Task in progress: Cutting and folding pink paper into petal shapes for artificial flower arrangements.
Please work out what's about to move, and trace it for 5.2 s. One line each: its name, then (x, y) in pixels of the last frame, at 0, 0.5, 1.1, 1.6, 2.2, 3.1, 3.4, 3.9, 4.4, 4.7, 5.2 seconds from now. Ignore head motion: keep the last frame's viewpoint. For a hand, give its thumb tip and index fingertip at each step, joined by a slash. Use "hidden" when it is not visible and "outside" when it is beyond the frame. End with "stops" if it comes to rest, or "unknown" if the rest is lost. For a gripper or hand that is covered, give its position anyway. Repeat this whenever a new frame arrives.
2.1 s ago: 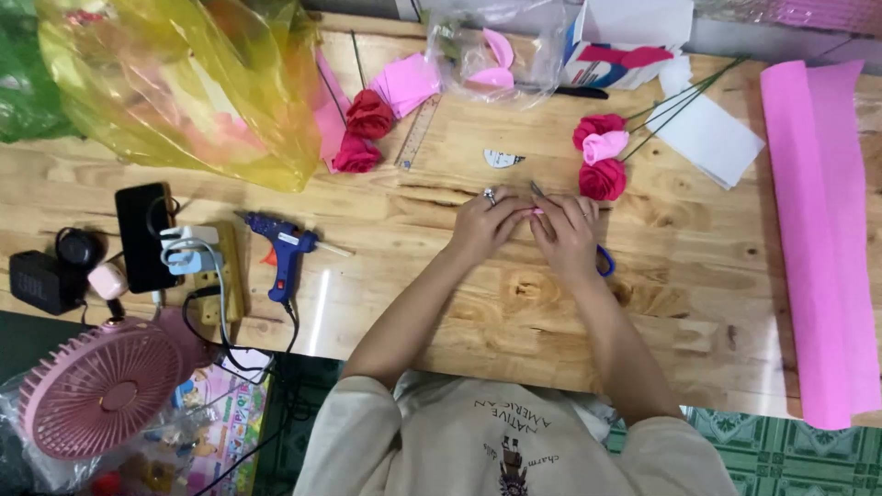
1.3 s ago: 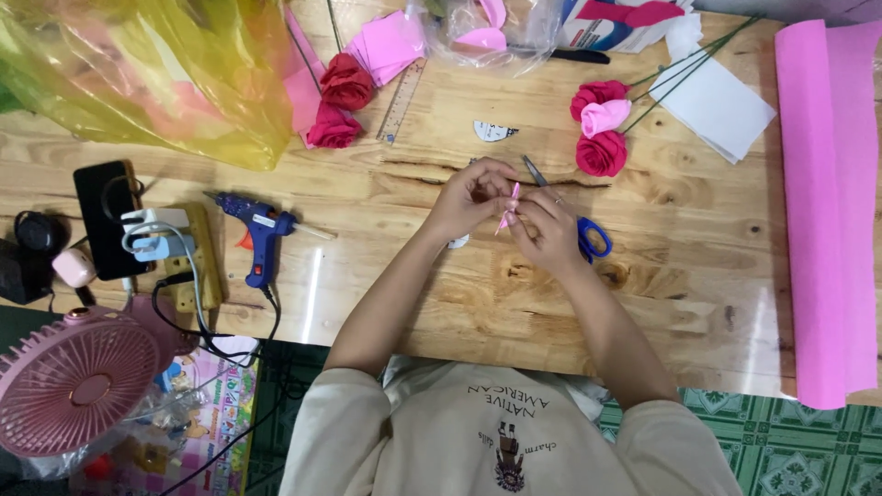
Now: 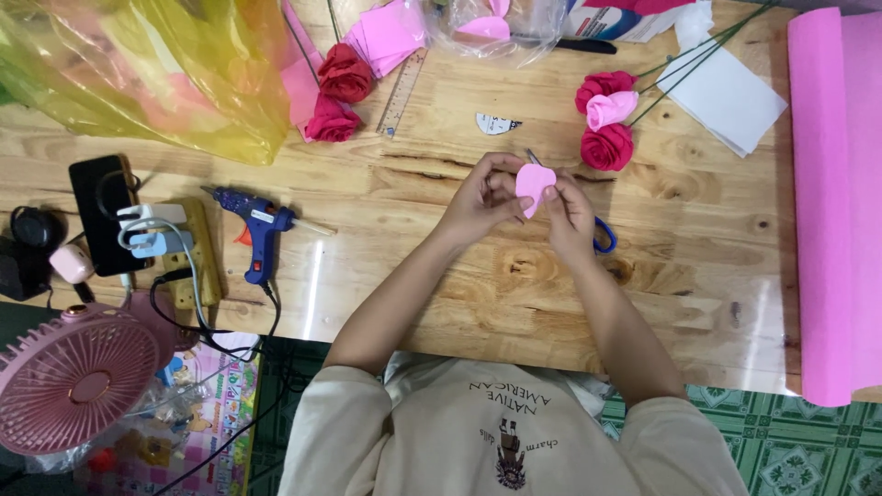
pink paper petal: (533, 186) (526, 183) (503, 168) (493, 166) (498, 188) (467, 234) (475, 234) (482, 233) (483, 231) (483, 228) (479, 221)
blue-handled scissors: (580, 212) (580, 212) (580, 212) (569, 213) (705, 218) (517, 283) (518, 279) (524, 274) (527, 274) (526, 274) (521, 270)
left hand: (530, 205)/(521, 164) (531, 198)/(524, 187) (507, 177)/(498, 178) (493, 176)/(486, 176) (539, 209)/(523, 180) (500, 237)/(491, 234) (509, 239)/(495, 241) (515, 237)/(500, 249) (515, 235)/(504, 255) (515, 233)/(508, 251) (512, 229)/(501, 249)
right hand: (549, 185)/(539, 196) (534, 194)/(543, 183) (572, 183)/(572, 181) (576, 251)/(590, 245) (725, 293)/(602, 262) (532, 364)/(516, 318) (528, 358)/(521, 314) (524, 357)/(558, 312) (529, 358)/(559, 314) (529, 358)/(512, 316) (523, 354)/(512, 318)

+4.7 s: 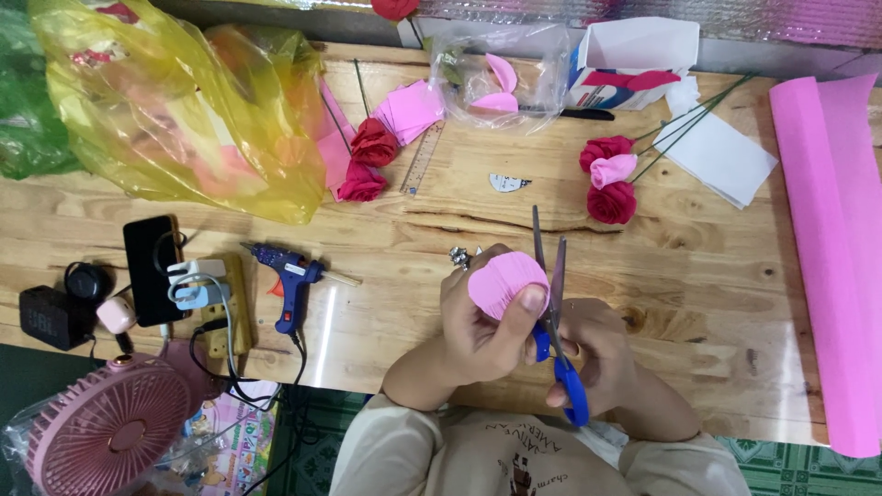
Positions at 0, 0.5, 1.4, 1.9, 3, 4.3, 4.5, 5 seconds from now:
pink paper petal: (507, 282) (504, 277) (501, 272) (496, 274) (490, 267) (511, 245) (512, 242) (518, 245)
blue-handled scissors: (551, 327) (548, 323) (545, 320) (544, 319) (545, 317) (638, 291) (603, 270) (594, 231)
left hand: (536, 288)/(530, 302) (534, 284)/(523, 301) (528, 280)/(516, 296) (525, 276)/(515, 285) (517, 270)/(503, 287) (526, 250)/(540, 249) (531, 243)/(539, 237) (539, 251)/(541, 276)
right hand: (553, 402)/(533, 362) (547, 398)/(534, 364) (540, 395)/(536, 361) (542, 395)/(541, 366) (545, 393)/(554, 367) (649, 361)/(619, 342) (615, 337)/(589, 312) (604, 262)/(630, 272)

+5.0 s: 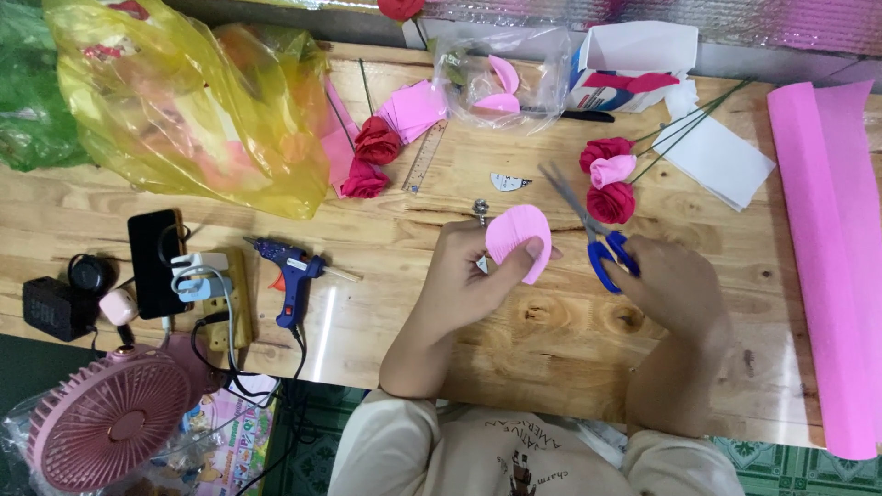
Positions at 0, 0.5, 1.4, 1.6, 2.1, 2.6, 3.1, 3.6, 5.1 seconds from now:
pink paper petal: (518, 238) (469, 210) (564, 267) (586, 268) (585, 269) (553, 230) (551, 236) (467, 196) (712, 215)
blue-handled scissors: (593, 230) (563, 209) (571, 202) (571, 202) (571, 202) (565, 202) (568, 200) (708, 178) (832, 226)
left hand: (538, 244)/(540, 270) (486, 217)/(474, 251) (573, 293)/(591, 230) (577, 289)/(578, 260) (567, 286)/(557, 286) (551, 250)/(527, 265) (546, 254)/(523, 270) (470, 211)/(463, 221) (526, 161)/(498, 167)
right hand: (602, 261)/(628, 272) (559, 240)/(589, 257) (574, 281)/(576, 283) (597, 280)/(594, 291) (613, 274)/(595, 293) (570, 248)/(582, 261) (572, 245)/(585, 238) (651, 237)/(666, 204) (705, 221)/(753, 209)

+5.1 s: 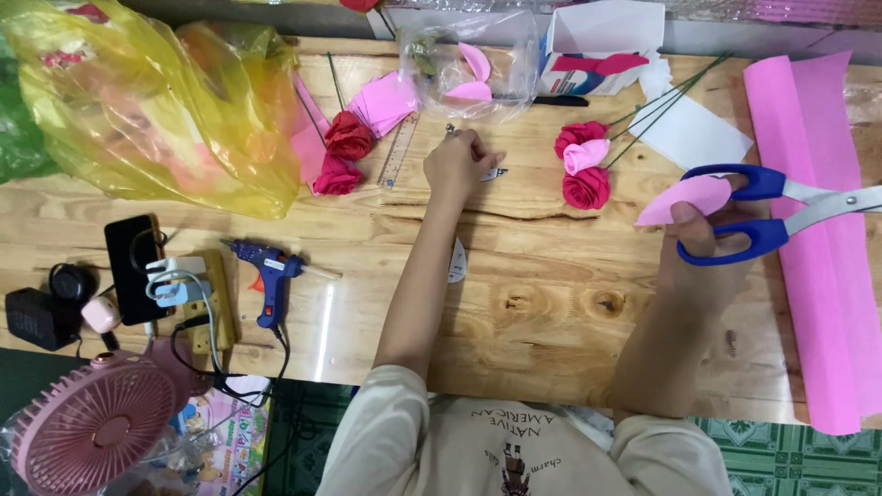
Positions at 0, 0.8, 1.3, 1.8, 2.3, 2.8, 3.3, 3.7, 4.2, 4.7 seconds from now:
pink paper petal: (685, 200) (723, 211) (814, 241) (833, 266) (639, 277) (618, 288) (601, 316) (636, 295) (551, 285) (484, 283)
blue-handled scissors: (799, 207) (851, 230) outside outside (761, 283) (752, 291) (781, 288) (813, 306) (635, 303) (541, 324)
left hand: (505, 151)/(478, 159) (483, 135)/(492, 152) (539, 145)/(557, 152) (600, 124)/(630, 112) (614, 326)/(615, 300) (602, 300)/(600, 294) (608, 309)/(608, 327) (617, 329)/(622, 260) (577, 293)/(567, 291) (508, 286)/(503, 286)
right hand: (679, 206)/(726, 192) (718, 217)/(768, 201) (817, 245)/(862, 241) (818, 267)/outside (615, 277)/(652, 264) (611, 289)/(638, 277) (631, 319)/(662, 276) (659, 297)/(707, 293) (611, 354)/(578, 330) (541, 381)/(537, 373)

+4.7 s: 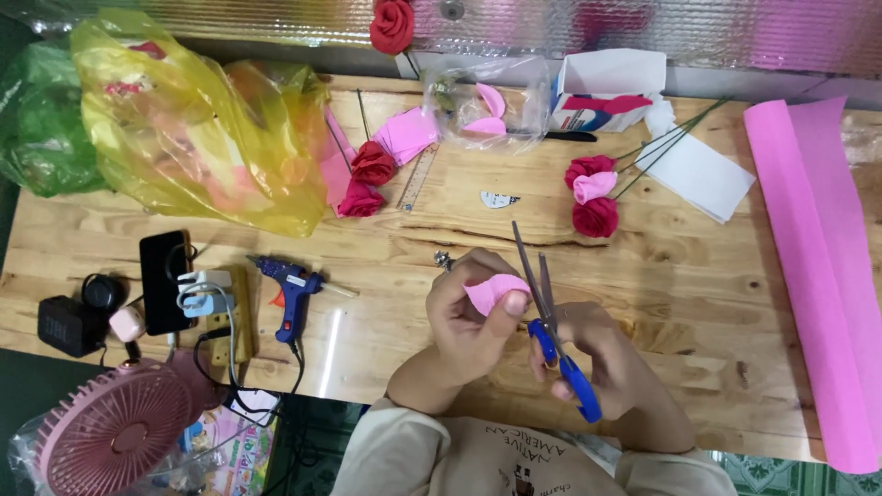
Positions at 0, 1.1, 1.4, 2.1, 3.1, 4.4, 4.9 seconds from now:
left hand: (518, 293)/(513, 295) (522, 301)/(509, 303) (522, 302)/(510, 302) (520, 297)/(508, 300) (517, 290)/(504, 295) (517, 287)/(490, 301) (522, 285)/(501, 292)
right hand: (548, 382)/(544, 380) (529, 371)/(541, 374) (527, 371)/(542, 375) (534, 368)/(544, 374) (542, 371)/(560, 365) (566, 377)/(591, 358) (565, 375)/(590, 356)

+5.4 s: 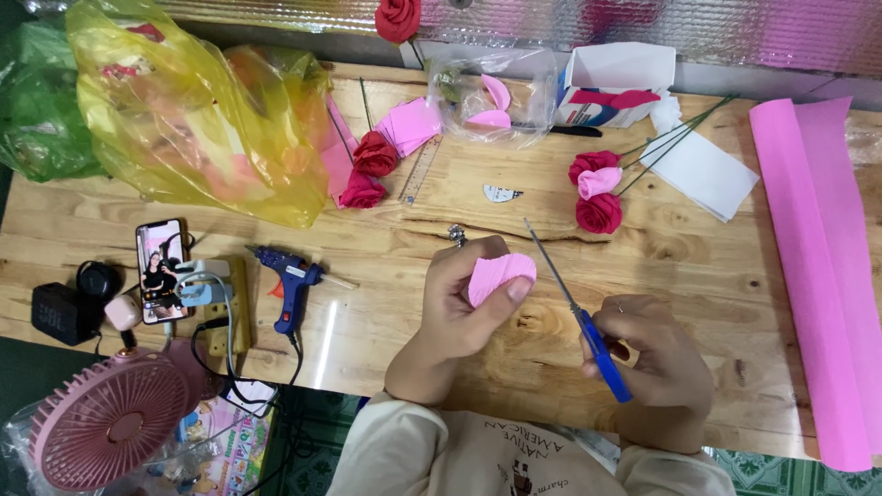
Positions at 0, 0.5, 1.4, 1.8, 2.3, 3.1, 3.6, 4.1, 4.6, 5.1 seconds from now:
pink paper petal: (499, 276) (500, 262) (339, 289) (312, 307) (317, 318) (389, 279) (514, 249) (575, 302) (576, 282) (600, 252)
blue-handled scissors: (579, 314) (602, 275) (533, 197) (529, 224) (503, 251) stops
left hand: (528, 280)/(507, 290) (527, 270)/(515, 276) (364, 290)/(361, 287) (337, 305)/(333, 297) (343, 321)/(339, 311) (417, 275)/(408, 297) (542, 271)/(512, 235) (592, 311)/(567, 276) (560, 262)/(552, 274) (578, 289)/(575, 255)
right hand: (577, 368)/(589, 354) (586, 321)/(587, 318) (553, 244)/(578, 229) (555, 266)/(562, 252) (566, 271)/(564, 260) (789, 204)/(775, 202) (750, 183)/(792, 155) (603, 297)/(608, 306) (607, 281)/(616, 284) (616, 262)/(626, 266)

